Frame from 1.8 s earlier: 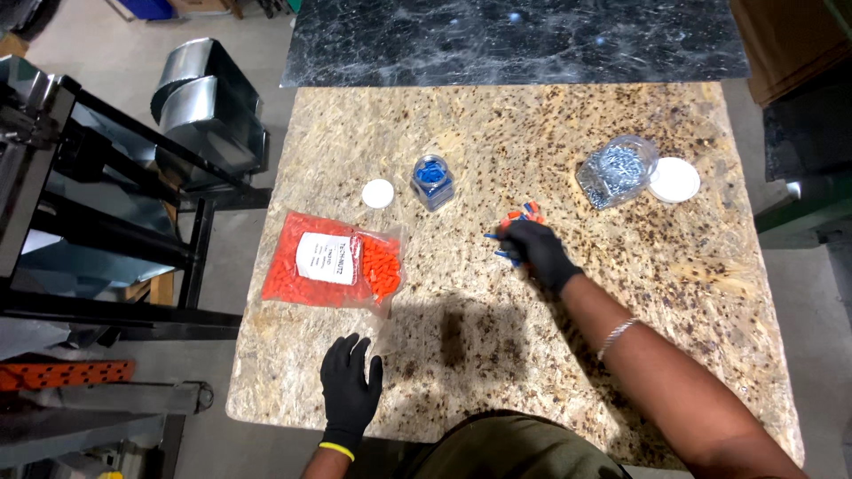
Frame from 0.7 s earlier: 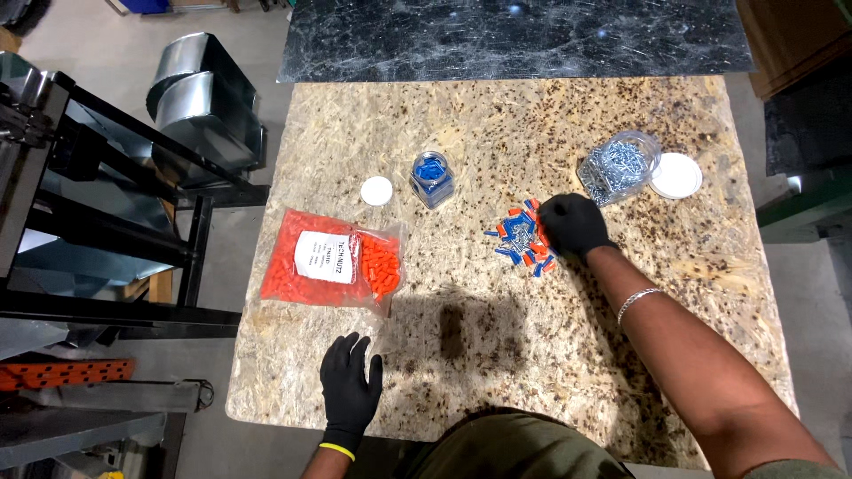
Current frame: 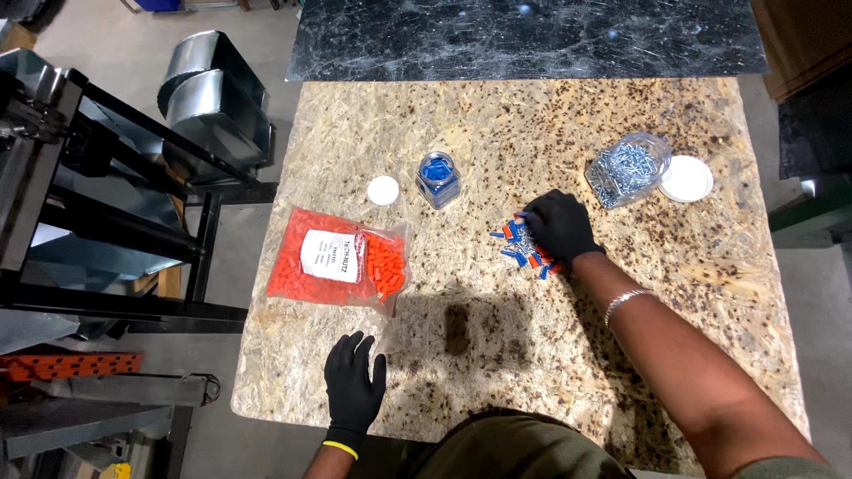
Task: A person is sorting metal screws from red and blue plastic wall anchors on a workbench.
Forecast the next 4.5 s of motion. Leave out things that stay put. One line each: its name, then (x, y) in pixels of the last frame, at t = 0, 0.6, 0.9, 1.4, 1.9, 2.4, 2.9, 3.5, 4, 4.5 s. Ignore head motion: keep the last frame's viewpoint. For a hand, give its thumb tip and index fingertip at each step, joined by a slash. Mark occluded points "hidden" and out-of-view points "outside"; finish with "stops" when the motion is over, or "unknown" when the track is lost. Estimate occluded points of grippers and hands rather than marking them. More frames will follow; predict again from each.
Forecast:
right hand: (529, 214)/(527, 216) (514, 202)/(512, 218) (459, 167)/(454, 170) (578, 184)/(574, 208) (534, 233)/(535, 231) (537, 216)/(542, 233) (550, 195)/(551, 211) (628, 144)/(621, 147) (524, 248)/(534, 261) (527, 246)/(533, 240)

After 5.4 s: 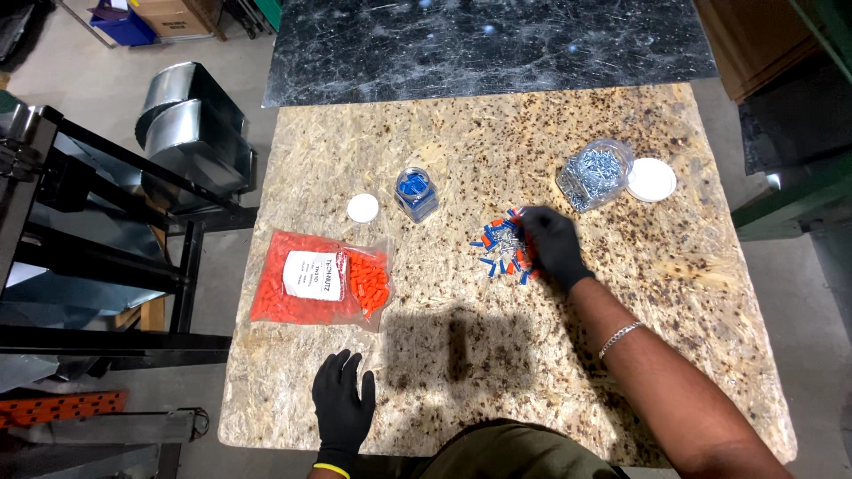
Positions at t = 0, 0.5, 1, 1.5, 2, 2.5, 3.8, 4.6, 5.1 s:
right hand: (525, 213)/(517, 218) (615, 167)/(614, 158) (526, 243)/(521, 241) (523, 253)/(528, 252) (521, 232)/(520, 235) (524, 233)/(516, 228) (509, 247)/(507, 241) (515, 240)/(522, 251) (535, 249)/(536, 259)

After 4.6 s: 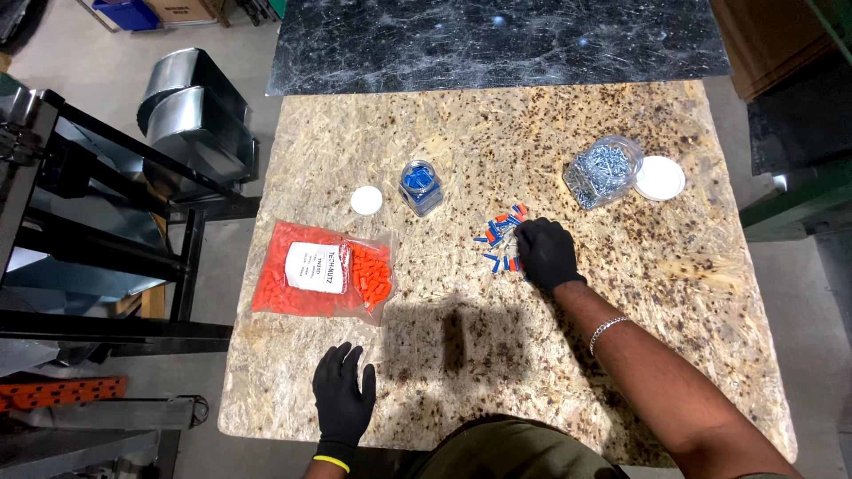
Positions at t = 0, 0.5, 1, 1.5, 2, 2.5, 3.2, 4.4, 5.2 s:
right hand: (520, 236)/(526, 248) (540, 246)/(540, 257) (523, 244)/(529, 247) (539, 222)/(526, 228) (551, 221)/(551, 230) (533, 232)/(537, 233) (527, 207)/(533, 209) (640, 150)/(635, 146) (528, 227)/(524, 231)

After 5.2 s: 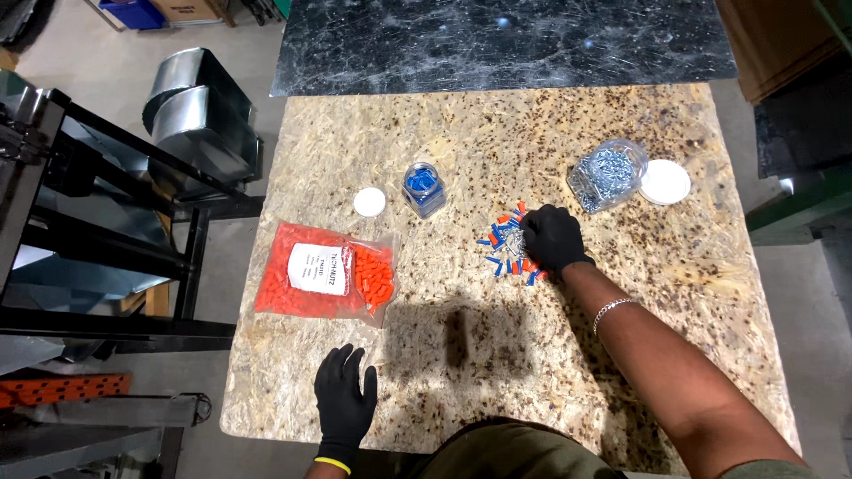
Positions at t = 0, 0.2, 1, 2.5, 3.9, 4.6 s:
left hand: (370, 369)/(362, 352) (370, 370)/(361, 352) (370, 370)/(361, 351) (371, 370)/(362, 352) (480, 240)/(482, 229) (421, 170)/(414, 170)
right hand: (530, 230)/(526, 233) (531, 240)/(517, 230) (528, 222)/(530, 234) (625, 160)/(635, 139) (576, 284)/(602, 258) (577, 283)/(602, 258)

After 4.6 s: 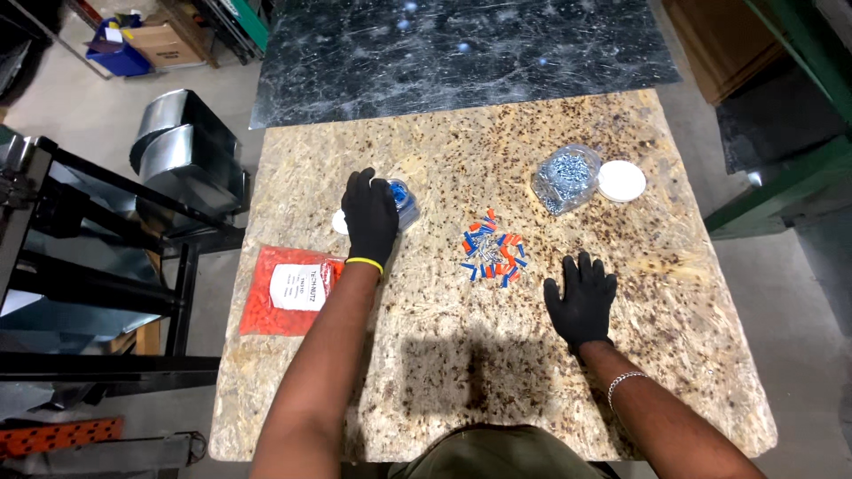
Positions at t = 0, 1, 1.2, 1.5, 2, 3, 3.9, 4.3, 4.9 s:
left hand: (388, 187)/(382, 188) (468, 274)/(460, 254) (468, 273)/(460, 253) (470, 270)/(455, 246) (465, 246)/(470, 229) (480, 245)/(476, 241) (555, 190)/(541, 193) (534, 153)/(538, 150) (448, 263)/(447, 248)

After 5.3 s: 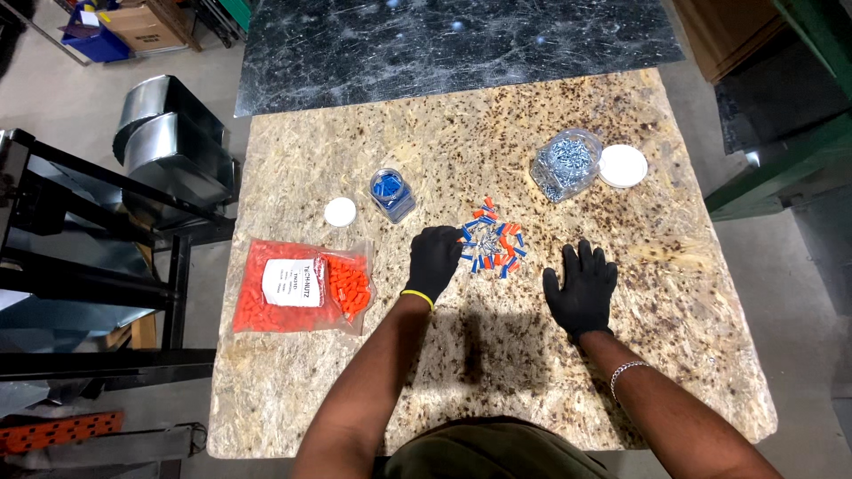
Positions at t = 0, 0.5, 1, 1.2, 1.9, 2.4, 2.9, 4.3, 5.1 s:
red plastic wall anchor: (461, 241) (462, 231) (430, 224) (403, 244) hidden hidden hidden hidden hidden
left hand: (463, 245)/(463, 234) (464, 235)/(463, 208) (424, 226)/(423, 214) (413, 248)/(389, 217) (408, 257)/(411, 240) (462, 241)/(470, 238) (461, 240)/(464, 238) (532, 145)/(531, 133) (447, 229)/(451, 212)

